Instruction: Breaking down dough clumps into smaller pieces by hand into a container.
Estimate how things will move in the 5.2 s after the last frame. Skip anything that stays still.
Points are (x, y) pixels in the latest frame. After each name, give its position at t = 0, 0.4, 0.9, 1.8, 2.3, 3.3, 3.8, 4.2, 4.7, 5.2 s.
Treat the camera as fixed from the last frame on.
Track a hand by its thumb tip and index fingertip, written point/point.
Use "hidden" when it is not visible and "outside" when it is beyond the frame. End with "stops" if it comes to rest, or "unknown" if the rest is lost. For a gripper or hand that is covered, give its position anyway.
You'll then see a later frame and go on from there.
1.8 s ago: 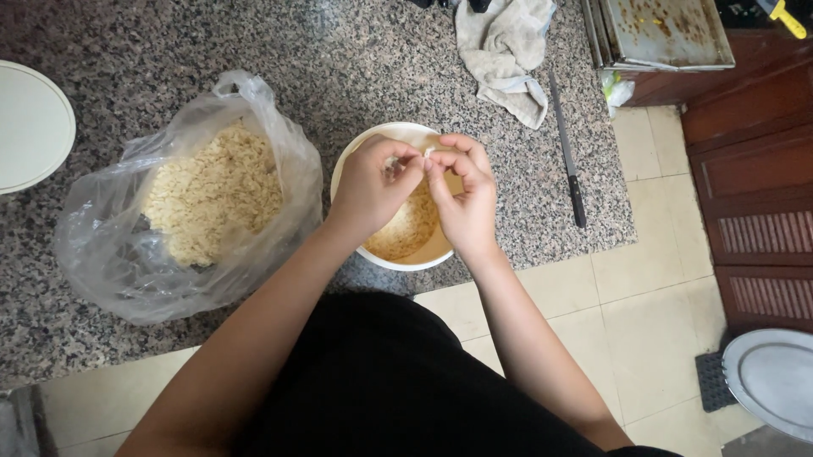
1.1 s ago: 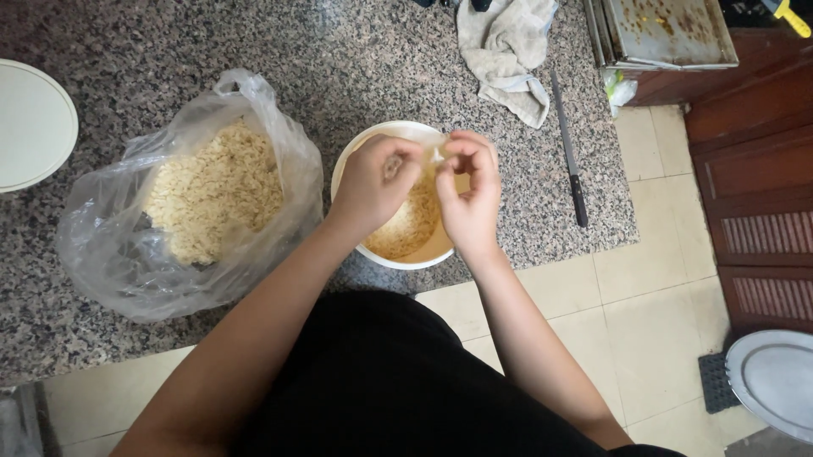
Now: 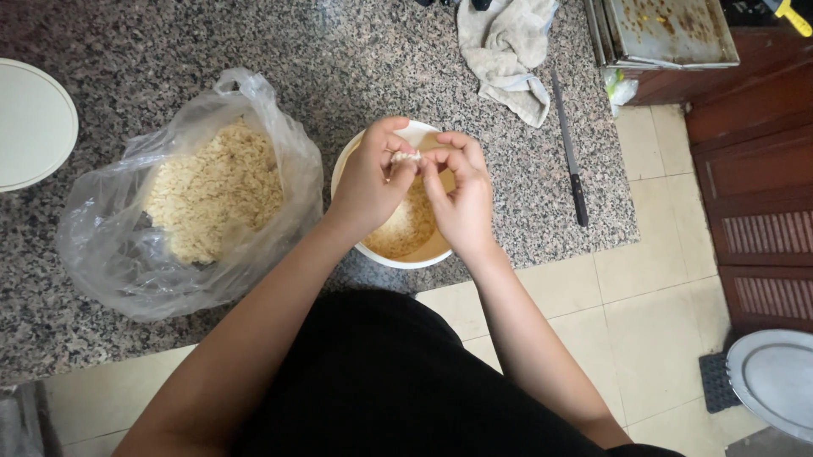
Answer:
pale stringy dough clump: (406, 157) (405, 158) (409, 157) (406, 158) (406, 157) (412, 156) (416, 157) stops
left hand: (406, 163)/(402, 121) (404, 160)/(404, 133) (405, 159)/(407, 138) (405, 170)/(406, 120) (403, 161)/(401, 124) (405, 159)/(401, 117) (411, 159)/(402, 116) (405, 152)/(402, 120) (422, 164)/(419, 157) (419, 160)/(417, 155)
right hand: (425, 161)/(423, 163) (427, 160)/(424, 160) (434, 157)/(429, 155) (421, 164)/(423, 165) (423, 166)/(423, 168) (445, 158)/(441, 158) (428, 164)/(427, 166) (443, 157)/(440, 159) (436, 152)/(436, 156) (428, 165)/(427, 162)

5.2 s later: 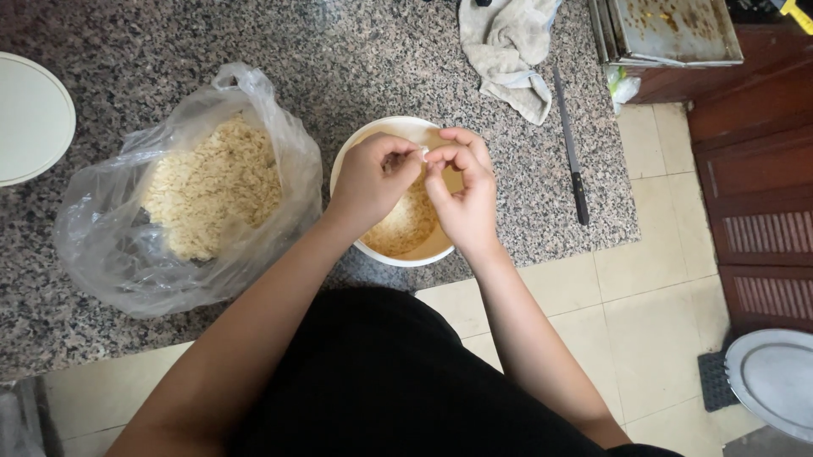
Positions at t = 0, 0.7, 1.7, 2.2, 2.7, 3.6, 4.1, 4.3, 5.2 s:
pale stringy dough clump: (423, 152) (423, 153) (429, 151) (426, 146) (411, 150) (423, 155) (409, 162) (399, 160) (414, 161)
left hand: (422, 157)/(420, 152) (422, 162)/(418, 157) (414, 154)/(414, 151) (413, 148)/(412, 141) (407, 153)/(408, 115) (414, 159)/(411, 117) (391, 160)/(408, 109) (391, 165)/(408, 105) (401, 170)/(404, 111)
right hand: (431, 163)/(430, 160) (435, 161)/(433, 163) (458, 152)/(450, 158) (453, 155)/(457, 150) (430, 157)/(430, 153) (433, 160)/(434, 157) (424, 166)/(424, 153) (409, 172)/(415, 165) (425, 167)/(424, 166)

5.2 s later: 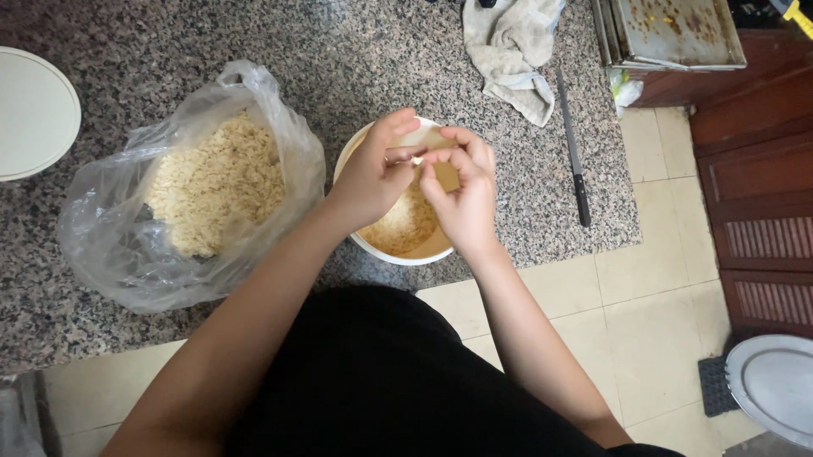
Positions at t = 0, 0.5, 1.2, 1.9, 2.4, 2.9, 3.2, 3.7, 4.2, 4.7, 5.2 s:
pale stringy dough clump: (415, 160) (425, 156) (423, 153) (427, 151) (423, 152) (427, 154) (424, 151) (425, 154) (424, 153) (425, 147) (411, 147)
left hand: (402, 169)/(406, 110) (420, 161)/(416, 154) (411, 148)/(414, 146) (425, 157)/(421, 151) (420, 163)/(416, 156) (415, 155)/(414, 150) (415, 153)/(413, 148) (415, 159)/(414, 152) (417, 155)/(417, 151) (409, 146)/(407, 143) (404, 150)/(402, 139)
right hand: (427, 166)/(425, 165) (432, 161)/(434, 159) (436, 162)/(434, 163) (434, 161)/(432, 157) (429, 160)/(427, 161) (452, 155)/(448, 158) (442, 158)/(439, 154) (442, 160)/(440, 161) (430, 164)/(429, 159) (451, 155)/(448, 157) (460, 149)/(452, 160)

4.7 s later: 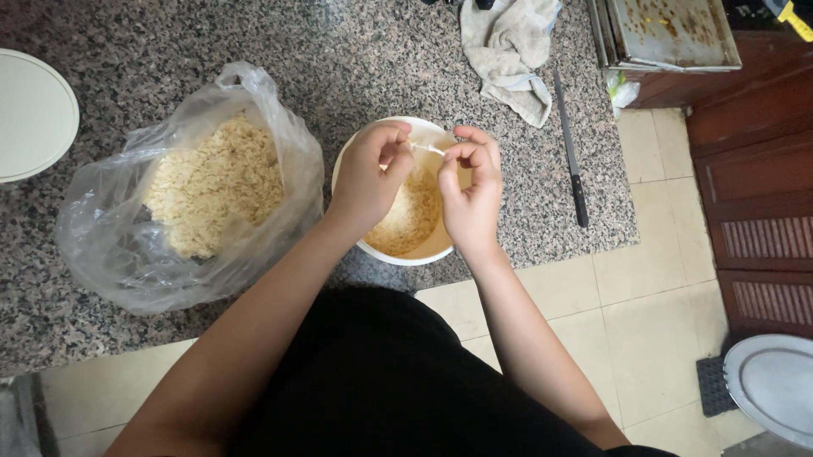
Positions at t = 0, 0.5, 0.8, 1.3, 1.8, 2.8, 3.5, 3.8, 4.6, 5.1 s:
pale stringy dough clump: hidden hidden hidden hidden hidden hidden hidden hidden (222, 152) (413, 137)
left hand: (410, 147)/(407, 144) (405, 152)/(402, 140) (407, 151)/(414, 149) (419, 159)/(419, 120) (426, 160)/(423, 126) (406, 183)/(427, 163) (229, 177)/(229, 178) (248, 172)/(243, 162) (219, 161)/(219, 146) (416, 149)/(410, 129)

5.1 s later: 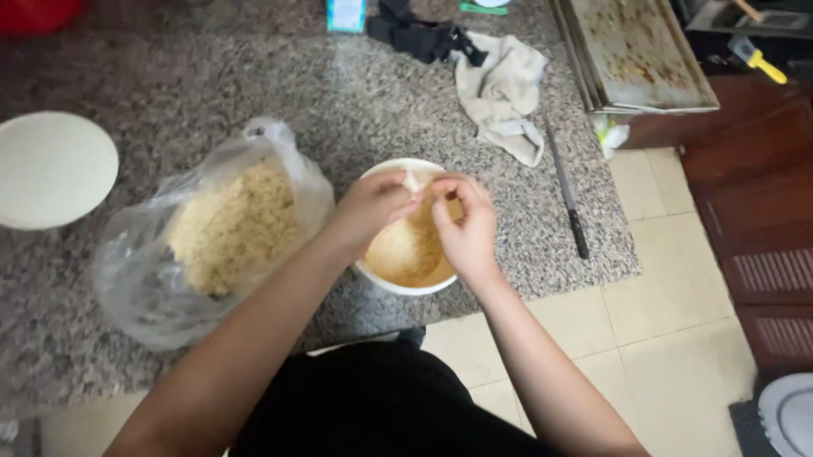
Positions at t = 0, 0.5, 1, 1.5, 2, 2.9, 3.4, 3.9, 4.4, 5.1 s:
left hand: (416, 193)/(411, 176) (418, 189)/(420, 176) (423, 191)/(421, 178) (408, 185)/(417, 180) (403, 182)/(402, 172) (412, 190)/(416, 180) (412, 189)/(416, 182) (411, 186)/(414, 180) (411, 187)/(417, 180) (415, 193)/(420, 186)

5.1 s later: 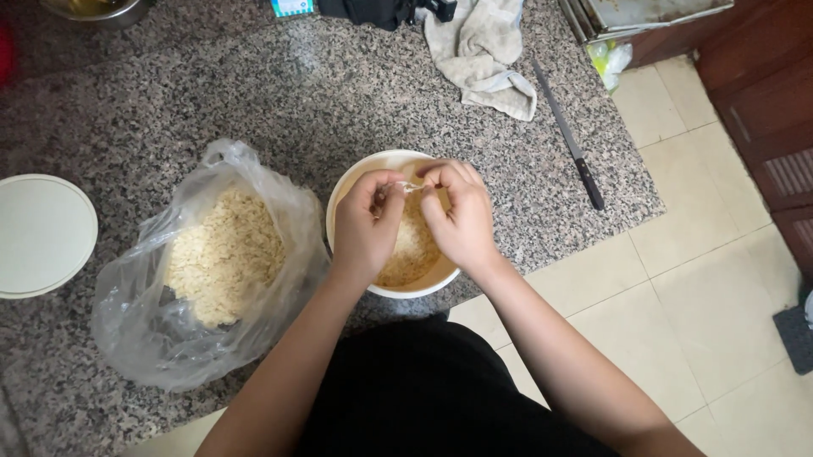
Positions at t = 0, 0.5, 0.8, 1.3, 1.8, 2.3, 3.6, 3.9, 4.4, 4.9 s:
pale stringy dough clump: (406, 185) (408, 185) (408, 184) (401, 183) (397, 181) (394, 183) (369, 182) (401, 195) stops
left hand: (398, 187)/(403, 178) (395, 184)/(401, 175) (397, 184)/(401, 175) (395, 183)/(398, 173) (393, 183)/(396, 173) (396, 183)/(395, 169) (373, 187)/(376, 170) (395, 196)/(393, 188) (394, 202)/(394, 192) (395, 195)/(393, 195)
right hand: (426, 188)/(427, 195) (428, 186)/(429, 193) (429, 184)/(430, 192) (427, 181)/(427, 190) (433, 180)/(431, 183) (413, 188)/(413, 179) (427, 187)/(425, 188) (415, 195)/(417, 197) (407, 199)/(411, 199) (403, 200)/(406, 200)

